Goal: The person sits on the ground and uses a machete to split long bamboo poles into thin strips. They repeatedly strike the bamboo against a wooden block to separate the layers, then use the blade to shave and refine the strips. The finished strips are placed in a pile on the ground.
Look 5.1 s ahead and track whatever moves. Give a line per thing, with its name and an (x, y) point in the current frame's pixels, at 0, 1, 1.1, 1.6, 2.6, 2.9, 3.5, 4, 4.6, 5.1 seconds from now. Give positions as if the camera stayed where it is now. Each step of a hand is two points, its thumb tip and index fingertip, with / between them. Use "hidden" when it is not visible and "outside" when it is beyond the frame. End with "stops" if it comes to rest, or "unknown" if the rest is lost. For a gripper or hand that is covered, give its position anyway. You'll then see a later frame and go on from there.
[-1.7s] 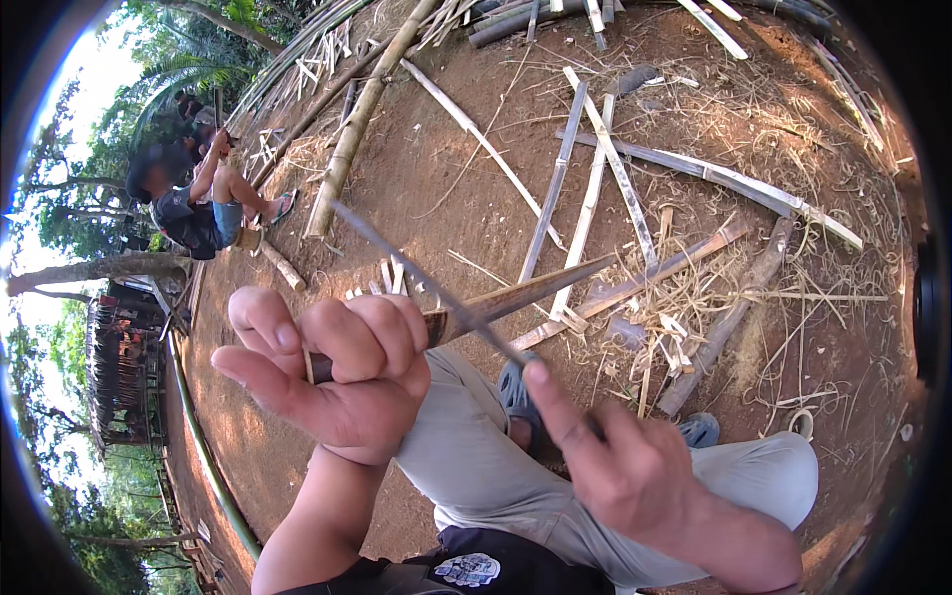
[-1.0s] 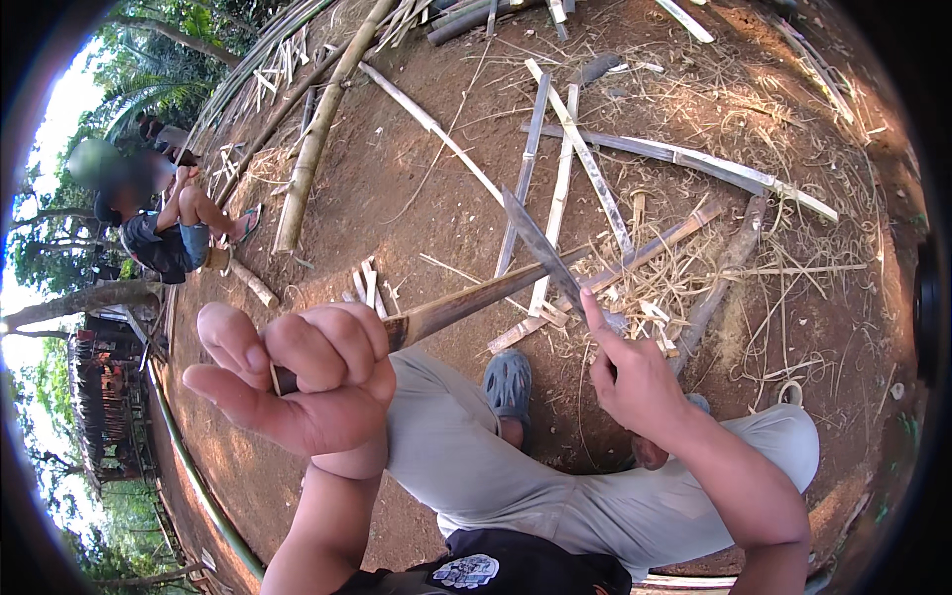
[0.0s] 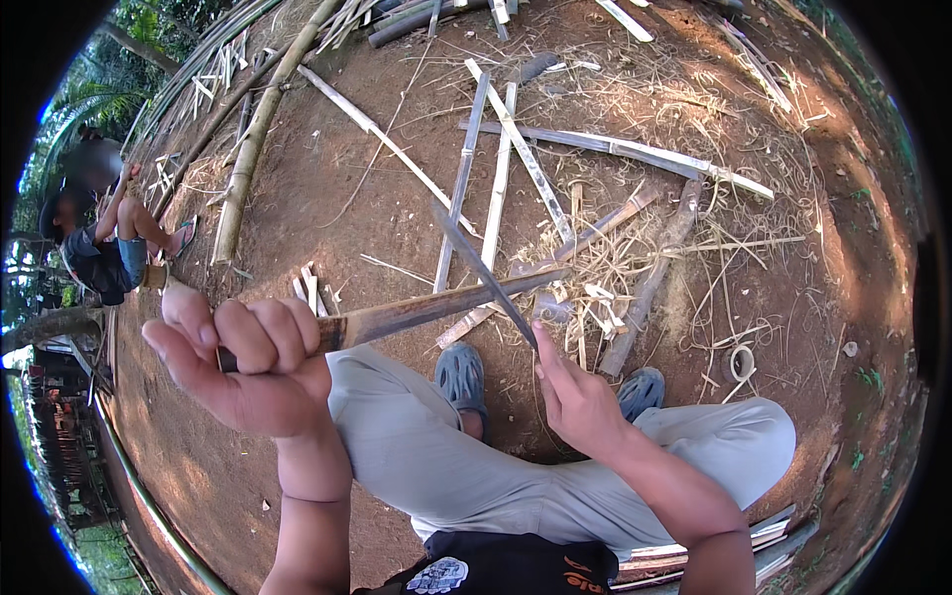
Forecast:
machete with curved wooden handle: (521, 323) (605, 326) (597, 330) (528, 289) (651, 163) (685, 126) (617, 292) (730, 140) (759, 151) (763, 148)
split bamboo strip: (439, 305) (461, 277) (410, 279) (334, 363) (502, 200) (532, 174) (654, 184) (657, 245) (639, 227) (687, 194)
left hand: (145, 330)/(205, 343) (154, 306)/(221, 310) (149, 297)/(207, 304) unknown
right hand: (547, 378)/(540, 324) (620, 361)/(618, 328) (605, 349)/(609, 318) (483, 325)/(513, 239) (554, 161)/(557, 138) (680, 145)/(679, 127) (662, 259)/(671, 265) (737, 183)/(741, 186) (732, 150)/(736, 170) (736, 118)/(718, 135)

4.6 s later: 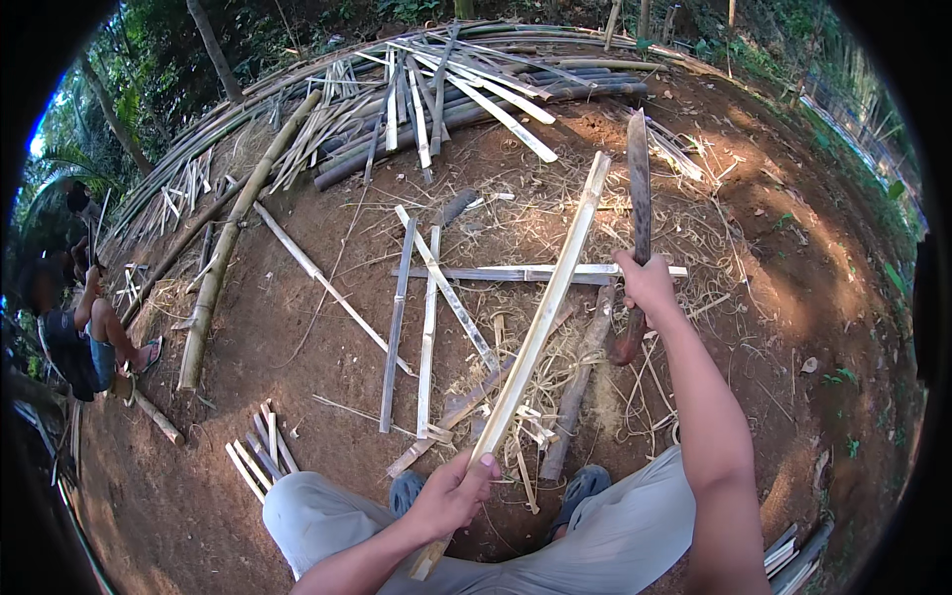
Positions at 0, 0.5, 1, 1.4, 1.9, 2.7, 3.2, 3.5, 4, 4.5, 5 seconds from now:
machete with curved wooden handle: (643, 245) (630, 250) (632, 223) (634, 207) (503, 277) (456, 350) (341, 450) (361, 392) (483, 239) (466, 296) (474, 388)
split bamboo strip: (530, 354) (564, 317) (571, 244) (495, 182) (466, 386) (450, 377) (474, 352) (471, 333) (368, 225) (419, 366) (477, 410)
left hand: (491, 461)/(499, 478) (497, 418)/(491, 413) (535, 340)/(522, 316) (478, 245)/(479, 239) (485, 402)/(481, 441) (445, 277)/(445, 288) (459, 266)/(466, 278) (443, 266)/(452, 279) (377, 208)/(389, 228) (425, 346)/(438, 395) (490, 404)/(495, 424)
right hand: (616, 255)/(625, 271) (600, 234)/(588, 254) (580, 236)/(558, 242) (593, 188)/(563, 202) (540, 308)/(552, 314) (432, 420)/(460, 412) (363, 486)/(396, 457) (359, 462)/(397, 437) (476, 268)/(513, 299) (504, 306)/(531, 314) (522, 373)/(523, 376)

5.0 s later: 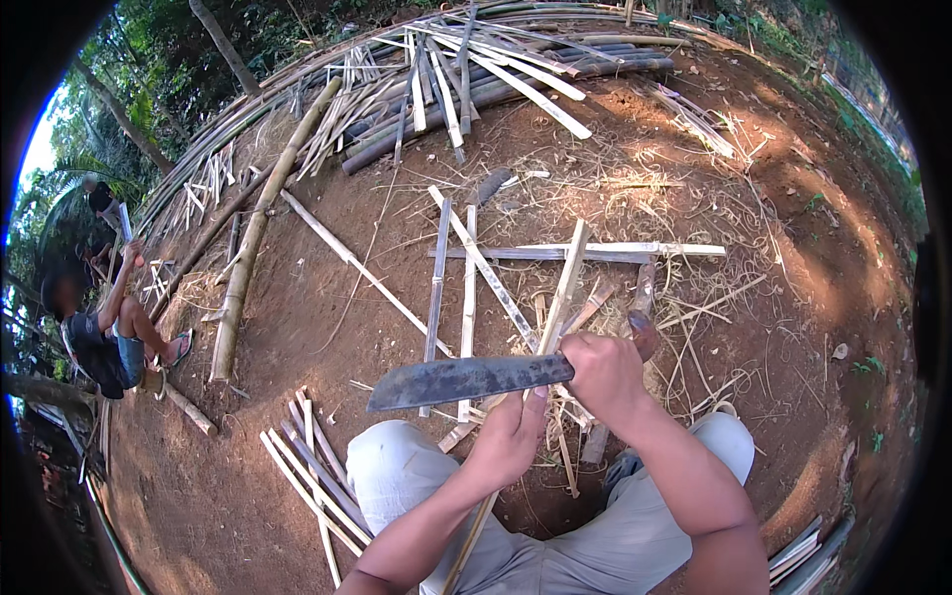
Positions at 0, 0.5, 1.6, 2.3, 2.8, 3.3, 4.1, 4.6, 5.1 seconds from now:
machete with curved wooden handle: (524, 372) (555, 318) (548, 289) (505, 397) (565, 252) (554, 273) (558, 273) (595, 254) (520, 392)
split bamboo strip: (528, 394) (519, 393) (509, 410) (511, 405) (512, 413) (499, 410) stops
left hand: (542, 388)/(545, 408) (534, 386)/(532, 402) (523, 404)/(524, 430) (519, 398)/(518, 416) (523, 408)/(518, 417) (512, 397)/(511, 409) (517, 408)/(513, 415) (524, 407)/(518, 409) (521, 401)/(524, 420)
right hand: (573, 356)/(574, 359) (593, 327)/(594, 328) (595, 300)/(593, 316) (561, 365)/(563, 370) (587, 312)/(590, 320) (581, 316)/(582, 312) (579, 321)/(581, 328) (603, 292)/(611, 292) (567, 365)/(567, 359)

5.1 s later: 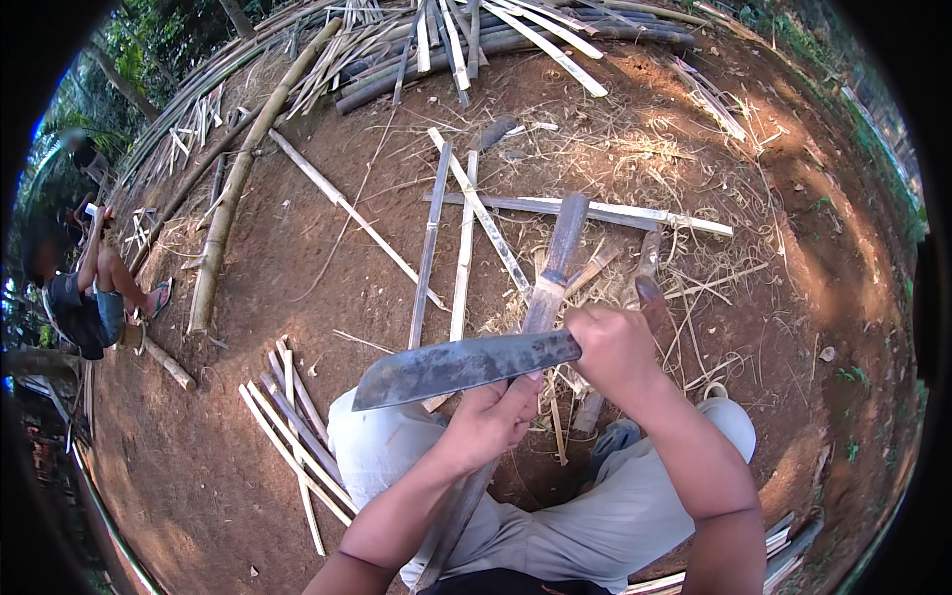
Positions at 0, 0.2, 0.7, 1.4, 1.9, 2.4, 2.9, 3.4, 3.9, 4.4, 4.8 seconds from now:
machete with curved wooden handle: (528, 354) (546, 293) (632, 218) (601, 255) (566, 294) (586, 264) (607, 277) (639, 275) (645, 270) (582, 311) (635, 290)
split bamboo strip: (513, 379) (521, 370) (527, 383) (532, 375) (529, 373) (531, 375) (528, 384) (542, 399) (437, 305) (256, 268) (355, 361)
left hand: (534, 367)/(535, 388) (535, 369)/(536, 396) (540, 378)/(543, 407) (536, 370)/(546, 399) (535, 368)/(542, 397) (543, 365)/(549, 390) (557, 347)/(566, 366) (426, 299)/(491, 312) (454, 203)/(470, 240) (111, 211)/(145, 190) (366, 383)/(319, 345)
right hand: (581, 329)/(583, 322) (599, 301)/(601, 300) (617, 248)/(628, 260) (621, 291)/(630, 297) (604, 316)/(619, 322) (607, 302)/(622, 304) (581, 287)/(584, 302) (608, 259)/(616, 276) (608, 247)/(619, 265) (538, 342)/(561, 328) (586, 309)/(608, 297)

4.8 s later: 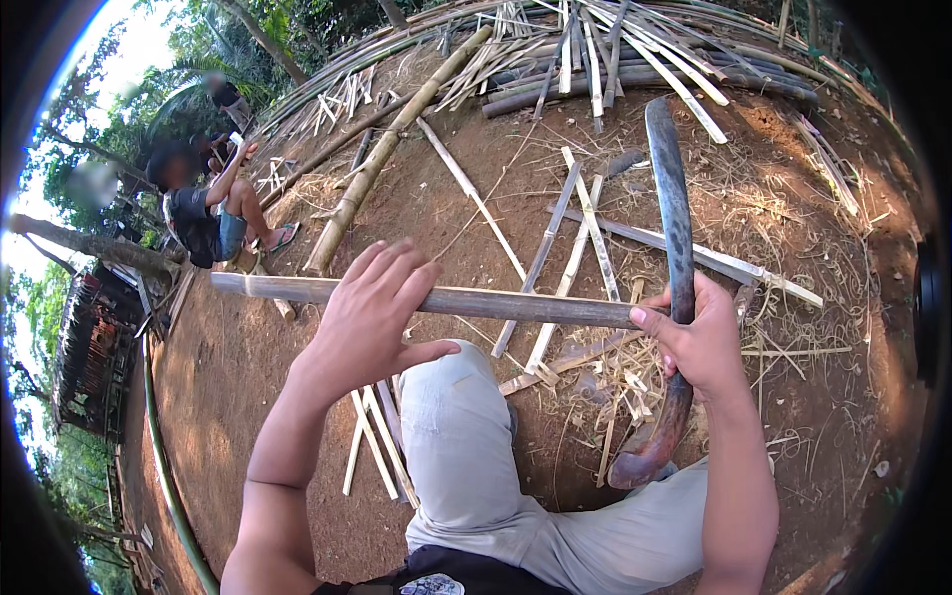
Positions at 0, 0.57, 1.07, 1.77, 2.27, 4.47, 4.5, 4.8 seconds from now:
machete with curved wooden handle: (681, 305) (572, 304) (547, 378) (560, 357) (648, 251) (575, 416) (572, 416) (560, 409)
split bamboo strip: (439, 300) (537, 316) (574, 324) (545, 325) (575, 368) (434, 445) (433, 435) (427, 380)
left hand: (440, 316)/(415, 276) (516, 331)/(529, 361) (529, 384)/(528, 421) (533, 403)/(532, 416) (540, 446)/(525, 462) (420, 394)/(457, 398) (383, 389)/(427, 380) (289, 395)/(346, 344)
right hand: (635, 311)/(657, 306) (591, 338)/(607, 329) (584, 347)/(594, 355) (600, 358)/(603, 359) (656, 299)/(659, 300) (569, 381)/(574, 395) (569, 381)/(571, 394) (561, 376)/(560, 390)

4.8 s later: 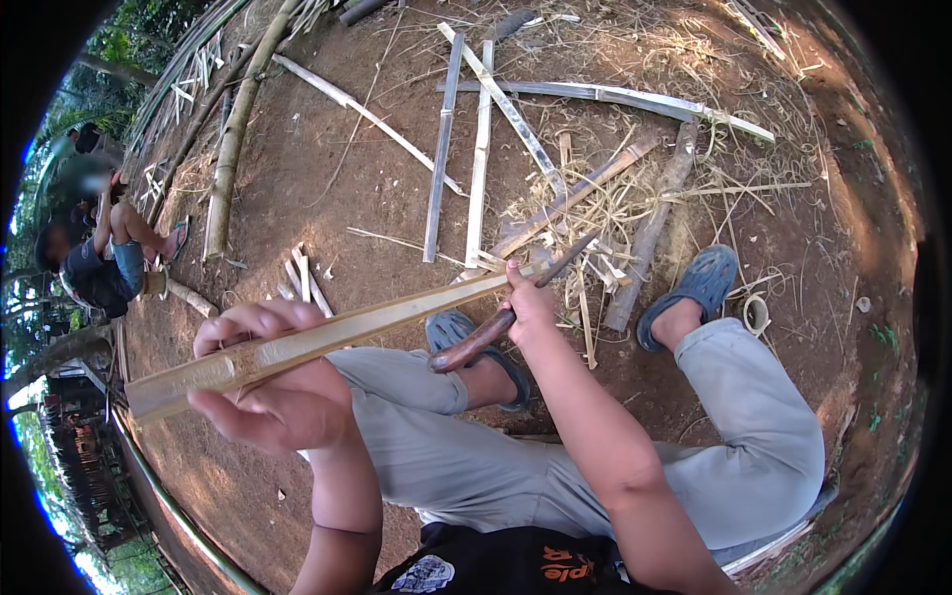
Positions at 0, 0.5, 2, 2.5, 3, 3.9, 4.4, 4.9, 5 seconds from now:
machete with curved wooden handle: (524, 297) (564, 311) (570, 321) (574, 309) (570, 318) (576, 308) (571, 319) (575, 302) (590, 312)
split bamboo strip: (357, 324) (406, 219) (440, 196) (453, 197) (443, 211) (451, 239) (470, 216) (453, 232) (445, 243)
left hand: (192, 438)/(224, 332) (193, 168)/(273, 204) (236, 103)/(318, 161) (232, 122)/(323, 187) (241, 138)/(321, 158) (264, 222)/(349, 258) (287, 168)/(370, 225) (261, 214)/(345, 255) (254, 229)/(339, 262)
right hand: (513, 260)/(516, 276) (556, 322)/(557, 308) (575, 329)/(576, 338) (576, 323)/(576, 333) (567, 333)/(569, 333) (574, 322)/(577, 331) (577, 328)/(577, 338) (575, 318)/(572, 329) (574, 315)/(571, 324)

